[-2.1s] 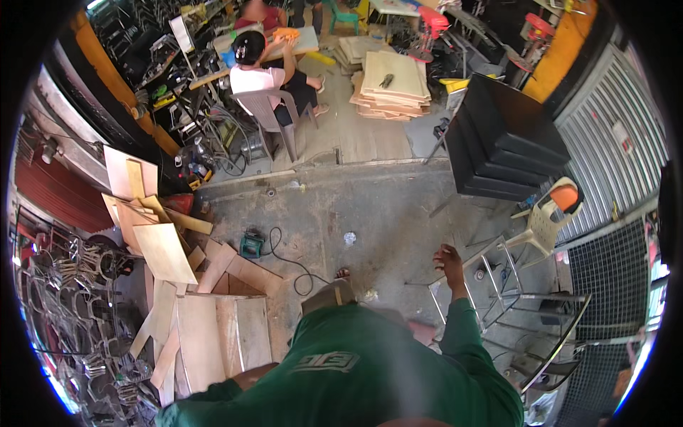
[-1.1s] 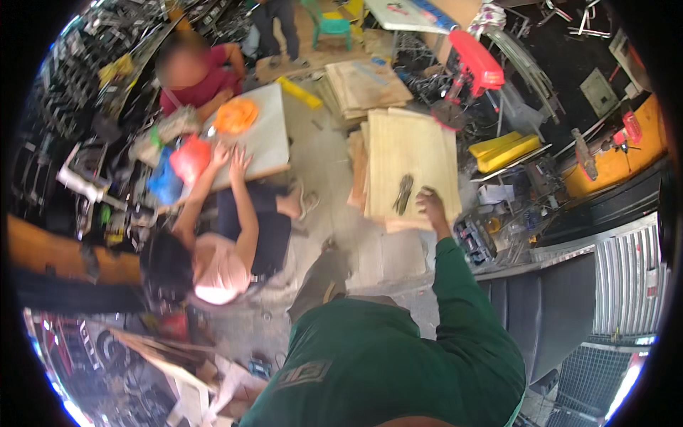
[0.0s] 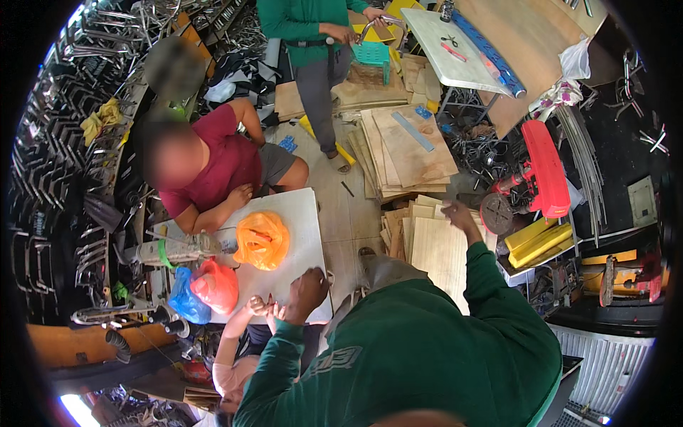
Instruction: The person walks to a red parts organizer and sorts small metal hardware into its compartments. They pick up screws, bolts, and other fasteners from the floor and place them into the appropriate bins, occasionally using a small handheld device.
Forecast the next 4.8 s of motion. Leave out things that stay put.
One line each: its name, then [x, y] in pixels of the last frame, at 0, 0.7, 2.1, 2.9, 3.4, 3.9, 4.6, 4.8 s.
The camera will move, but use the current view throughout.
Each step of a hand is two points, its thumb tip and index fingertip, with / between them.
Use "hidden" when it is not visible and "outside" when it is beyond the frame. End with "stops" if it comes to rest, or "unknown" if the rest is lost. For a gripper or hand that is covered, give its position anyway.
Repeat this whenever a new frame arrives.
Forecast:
small black handheld vape device: hidden [274, 104] outside outside outside outside hidden hidden
left hand: [327, 281]/[321, 278] [283, 96]/[276, 96] outside outside outside outside outside outside
right hand: [440, 213]/[440, 206] [363, 169]/[366, 170] [310, 17]/[315, 14] outside [371, 15]/[377, 21] [350, 13]/[351, 17] [352, 4]/[351, 6] outside

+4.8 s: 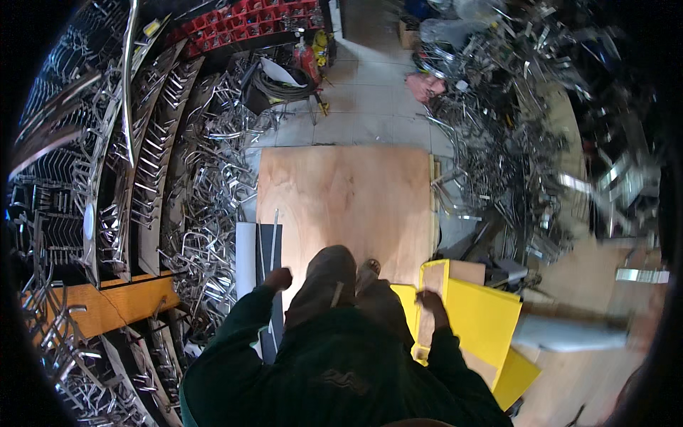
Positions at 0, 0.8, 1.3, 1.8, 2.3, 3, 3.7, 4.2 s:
small black handheld vape device: hidden hidden [375, 57] [364, 63] [367, 62] outside outside outside
left hand: [289, 280]/[285, 279] [345, 52]/[348, 53] [318, 39]/[318, 42] [306, 21]/[300, 20] [309, 26]/[306, 22] [281, 15]/[281, 17] [279, 9]/[277, 13] [278, 9]/[276, 11]
right hand: [414, 295]/[412, 296] [354, 83]/[346, 82] [374, 58]/[370, 58] [365, 63]/[363, 63] [368, 61]/[365, 62] outside outside outside

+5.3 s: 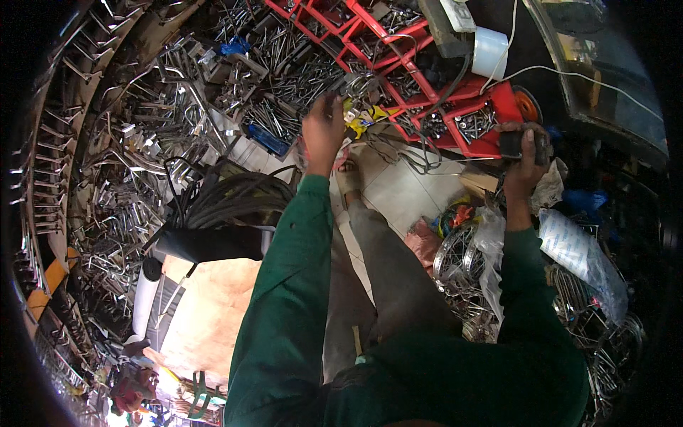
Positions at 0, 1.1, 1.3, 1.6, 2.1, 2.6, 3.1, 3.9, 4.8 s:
left hand: [340, 99]/[335, 95] [368, 60]/[363, 51] [361, 53]/[359, 48] [361, 63]/[361, 48] [360, 70]/[359, 51] [356, 67]/[351, 52] [357, 56]/[350, 53] [347, 78]/[337, 62] [387, 124]/[382, 113]
right hand: [528, 133]/[523, 125] [531, 137]/[528, 128] [531, 136]/[529, 127] [533, 137]/[528, 128] [535, 137]/[529, 126] [536, 138]/[529, 128] [538, 139]/[530, 127] [539, 136]/[530, 127] [540, 131]/[536, 115]

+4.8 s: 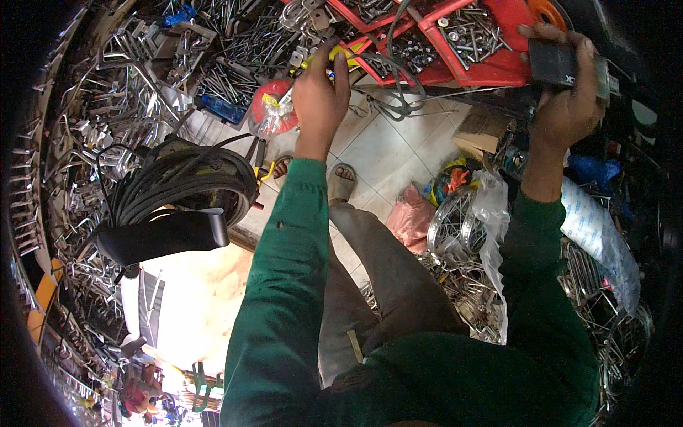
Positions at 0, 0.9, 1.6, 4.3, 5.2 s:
small black handheld vape device: [566, 68] [566, 68] [569, 71] [591, 60] [586, 55]
left hand: [344, 58]/[336, 45] [358, 28]/[350, 11] [348, 30]/[344, 28] [340, 39]/[302, 17] [325, 44]/[301, 41]

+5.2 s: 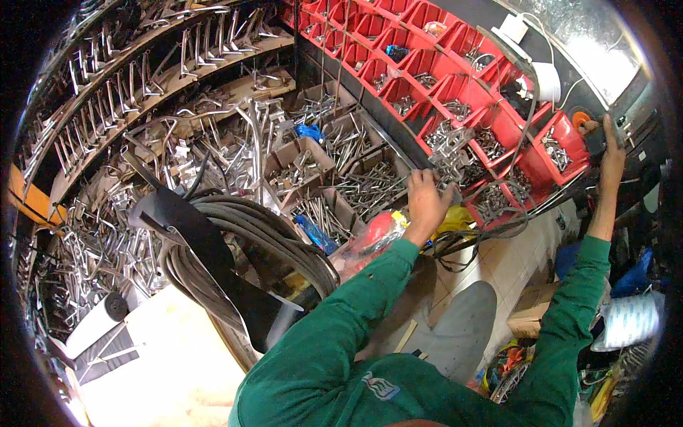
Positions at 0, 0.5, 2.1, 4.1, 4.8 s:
left hand: [451, 182]/[434, 176] [434, 294]/[524, 401] [444, 204]/[447, 184] [448, 209]/[454, 185] [436, 201]/[441, 178]

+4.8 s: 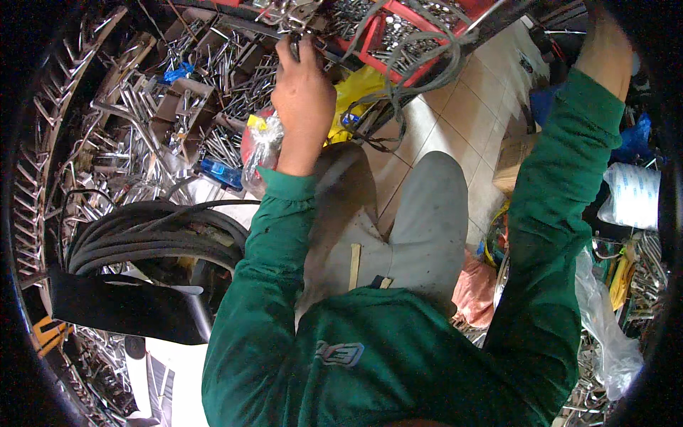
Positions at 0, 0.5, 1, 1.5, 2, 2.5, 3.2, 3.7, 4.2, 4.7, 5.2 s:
small black handheld vape device: hidden hidden hidden hidden hidden hidden [502, 56] [484, 133] [477, 139] [457, 143] [466, 133]
silver bolt: hidden hidden hidden hidden hidden hidden hidden [407, 100] [401, 118] [397, 106] [352, 69]
left hand: [317, 72]/[307, 41] [326, 66]/[304, 45] [322, 65]/[308, 42] [404, 15]/outside [427, 15]/[432, 14] outside [383, 49]/[391, 21] [392, 101]/[373, 79] [400, 124]/[380, 109] [392, 99]/[377, 107] [338, 51]/[343, 72]

